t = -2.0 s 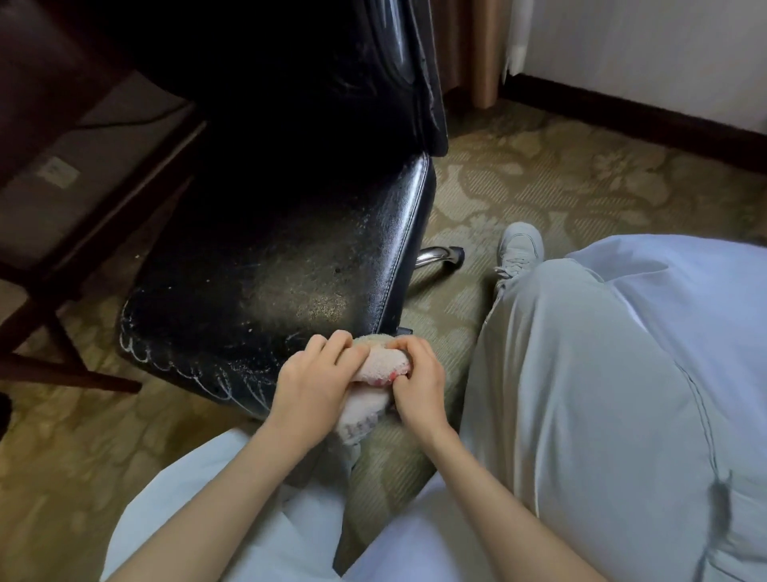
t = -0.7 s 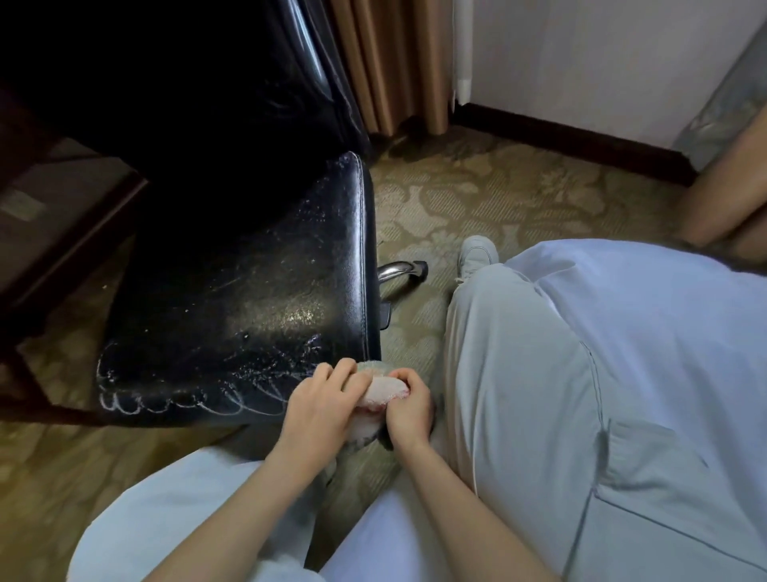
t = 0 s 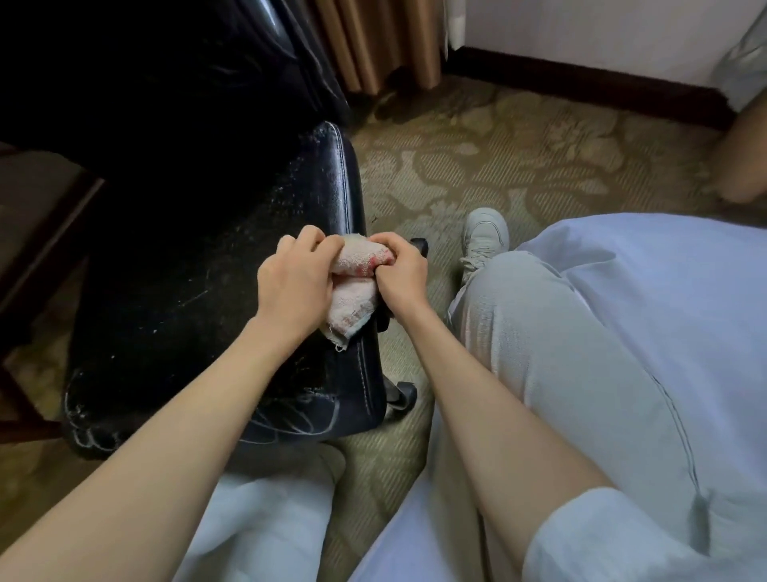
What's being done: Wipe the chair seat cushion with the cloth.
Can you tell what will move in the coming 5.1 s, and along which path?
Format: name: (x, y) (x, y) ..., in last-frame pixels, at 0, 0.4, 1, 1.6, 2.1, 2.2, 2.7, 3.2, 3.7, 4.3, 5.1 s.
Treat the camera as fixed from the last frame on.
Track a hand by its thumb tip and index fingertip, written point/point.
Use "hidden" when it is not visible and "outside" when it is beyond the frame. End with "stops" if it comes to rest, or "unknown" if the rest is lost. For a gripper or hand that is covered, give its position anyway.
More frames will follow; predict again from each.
white cloth with red pattern: (355, 281) (369, 397) (348, 354) (347, 190) (348, 328) (348, 350) (352, 198) (344, 155) (328, 304) (265, 354) (295, 342)
black leather swivel chair: (222, 246) (220, 261) (230, 244) (223, 240) (205, 242) (203, 249) (223, 232) (224, 220) (182, 249) (162, 271) (177, 268)
left hand: (321, 274)/(332, 247) (335, 401)/(352, 375) (321, 346)/(333, 320) (322, 174)/(330, 146) (319, 336)/(335, 302) (319, 361)/(337, 328) (328, 187)/(337, 160) (317, 136)/(327, 110) (294, 301)/(311, 260) (221, 371)/(233, 320) (268, 356)/(270, 319)
right hand: (388, 275)/(365, 247) (387, 382)/(382, 375) (377, 352)/(362, 320) (379, 181)/(356, 157) (383, 312)/(357, 284) (383, 333)/(358, 306) (379, 187)/(362, 167) (366, 141)/(346, 126) (366, 290)/(334, 261) (324, 329)/(272, 302) (326, 297)/(289, 301)

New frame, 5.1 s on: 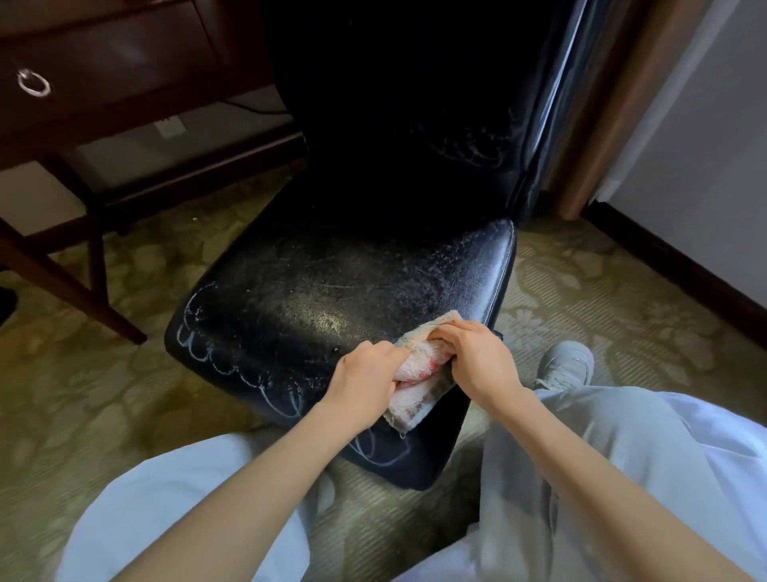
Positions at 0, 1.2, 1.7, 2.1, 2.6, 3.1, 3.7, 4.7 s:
white cloth with red pattern: (419, 371) (427, 337) (364, 403) (397, 387) (410, 302) (414, 258) (366, 364) (375, 186)
black leather swivel chair: (366, 264) (352, 258) (347, 261) (343, 264) (327, 270) (324, 284) (325, 283) (337, 276)
left hand: (395, 371)/(409, 341) (379, 360)/(411, 322) (320, 428)/(350, 387) (367, 413)/(385, 377) (377, 288)/(405, 268) (378, 246)/(397, 232) (335, 351)/(356, 335) (351, 174)/(365, 169)
right hand: (464, 349)/(429, 335) (465, 318)/(438, 310) (397, 395)/(379, 381) (434, 374)/(409, 358) (453, 285)/(424, 269) (446, 245)/(424, 236) (399, 348)/(379, 331) (398, 174)/(386, 166)

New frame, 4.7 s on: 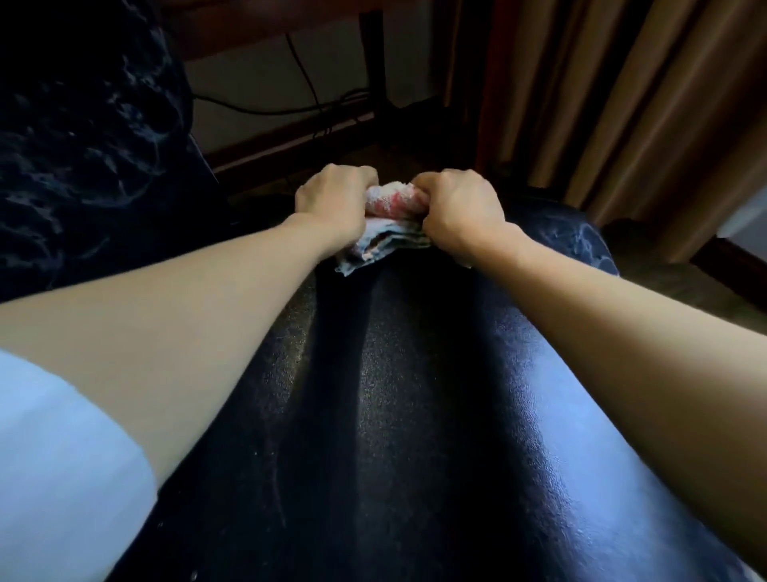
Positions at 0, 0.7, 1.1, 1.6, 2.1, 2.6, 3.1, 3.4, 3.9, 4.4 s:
white cloth with red pattern: (391, 221) (420, 552) outside outside (341, 427) outside outside (220, 341) (330, 191) (265, 284)
black leather swivel chair: (318, 384) (251, 479) outside (278, 478) (277, 464) (216, 537) (282, 474) (316, 432) (355, 379) (324, 393)
left hand: (349, 201)/(375, 191) (361, 528)/(377, 494) outside outside/(490, 548) (309, 407)/(323, 352) outside outside/(88, 514) (180, 342)/(189, 304) (301, 185)/(307, 171) (233, 275)/(239, 253)
right hand: (434, 201)/(412, 185) (510, 561)/(457, 522) outside outside/(550, 552) (380, 446)/(362, 377) outside outside/(124, 541) (240, 333)/(212, 290) (350, 182)/(336, 159) (301, 285)/(273, 254)

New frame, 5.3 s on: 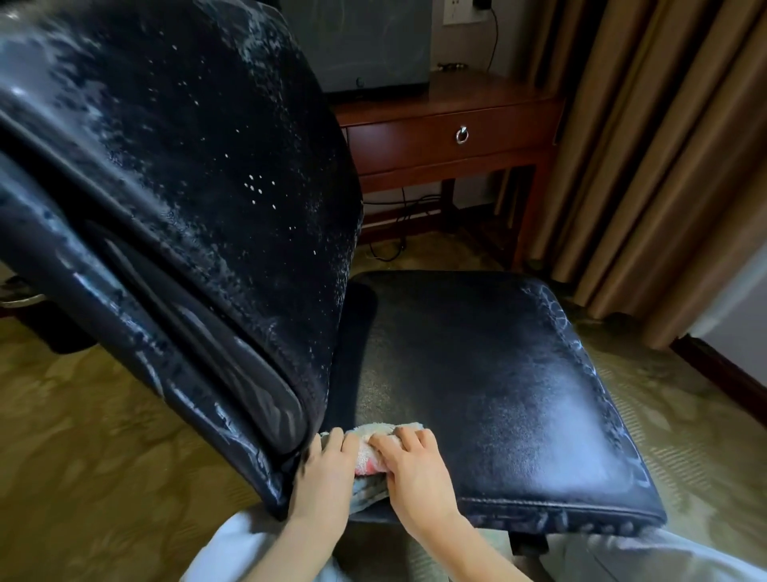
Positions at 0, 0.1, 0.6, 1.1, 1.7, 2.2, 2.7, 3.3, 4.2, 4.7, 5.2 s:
white cloth with red pattern: (370, 458) (372, 465) (382, 415) (393, 301) (397, 299) (354, 450) (449, 469) (541, 444) (517, 340) (533, 440) (557, 423)
black leather swivel chair: (419, 378) (420, 378) (418, 379) (418, 376) (409, 377) (424, 367) (440, 378) (430, 373) (426, 377) (432, 374) (426, 363)
left hand: (348, 461)/(355, 431) (348, 469)/(356, 437) (355, 428)/(361, 397) (378, 308)/(376, 288) (384, 307)/(382, 283) (314, 494)/(328, 450) (440, 509)/(428, 444) (508, 446)/(520, 405) (500, 330)/(503, 314) (507, 427)/(513, 400) (517, 455)/(533, 417)
right hand: (388, 461)/(372, 434) (385, 472)/(372, 438) (401, 414)/(381, 391) (407, 296)/(396, 283) (408, 298)/(400, 280) (361, 471)/(362, 437) (463, 478)/(453, 439) (572, 446)/(543, 415) (535, 340)/(524, 316) (562, 451)/(538, 421) (585, 437)/(568, 404)

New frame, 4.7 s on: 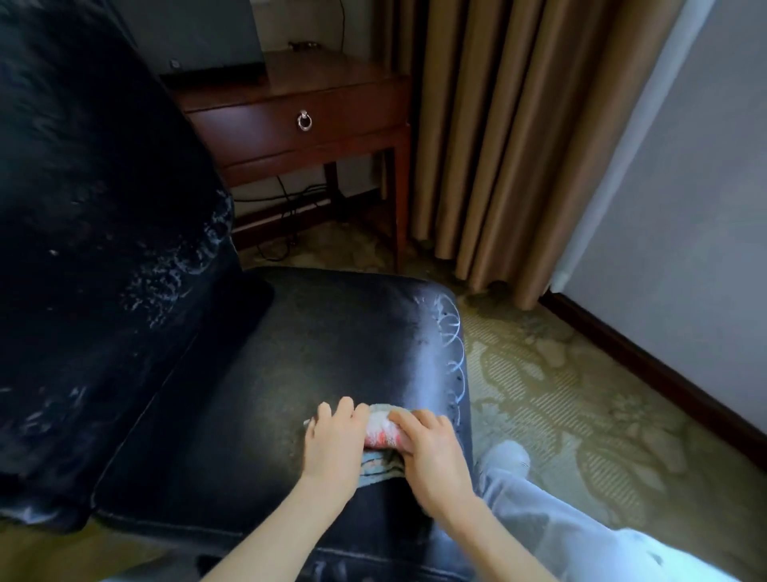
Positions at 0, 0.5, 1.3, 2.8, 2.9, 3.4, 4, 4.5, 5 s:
white cloth with red pattern: (382, 442) (409, 415) (429, 336) (466, 351) (474, 336) (446, 410) outside (358, 569) (425, 456)
black leather swivel chair: (270, 396) (266, 384) (289, 378) (287, 371) (294, 370) (279, 377) (251, 400) (278, 391) (283, 392)
left hand: (356, 434)/(362, 403) (374, 457)/(387, 415) (410, 322)/(419, 306) (446, 334)/(457, 319) (459, 315)/(467, 302) (416, 425)/(428, 392) outside (313, 553)/(349, 528) (397, 443)/(413, 424)
right hand: (411, 446)/(387, 420) (435, 424)/(418, 393) (450, 344)/(439, 318) (486, 366)/(478, 336) (491, 348)/(486, 322) (467, 430)/(457, 391) outside outside/(383, 543) (459, 478)/(444, 432)

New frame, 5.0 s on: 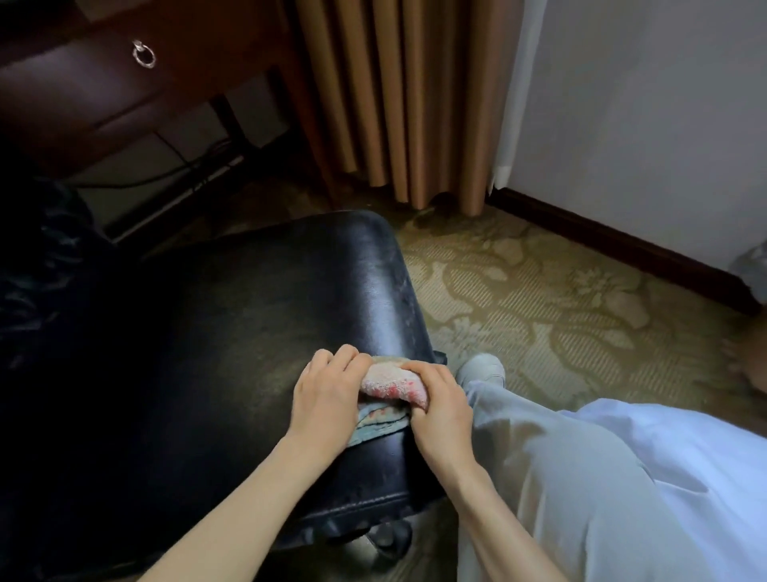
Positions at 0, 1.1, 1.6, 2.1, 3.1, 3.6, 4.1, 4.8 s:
white cloth with red pattern: (385, 397) (393, 384) (392, 380) (388, 378) (360, 225) (355, 219) (394, 298) (338, 471)
black leather swivel chair: (204, 384) (202, 364) (200, 350) (199, 352) (244, 315) (237, 311) (220, 358) (190, 382)
left hand: (354, 393)/(364, 369) (370, 409)/(374, 370) (373, 407)/(377, 364) (353, 389)/(372, 359) (344, 217)/(348, 206) (339, 213)/(344, 203) (373, 276)/(384, 267) (309, 455)/(335, 433)
right hand: (424, 408)/(398, 367) (426, 392)/(403, 346) (420, 383)/(403, 342) (430, 385)/(403, 352) (382, 226)/(368, 210) (379, 220)/(365, 204) (428, 307)/(410, 277) (383, 496)/(369, 449)

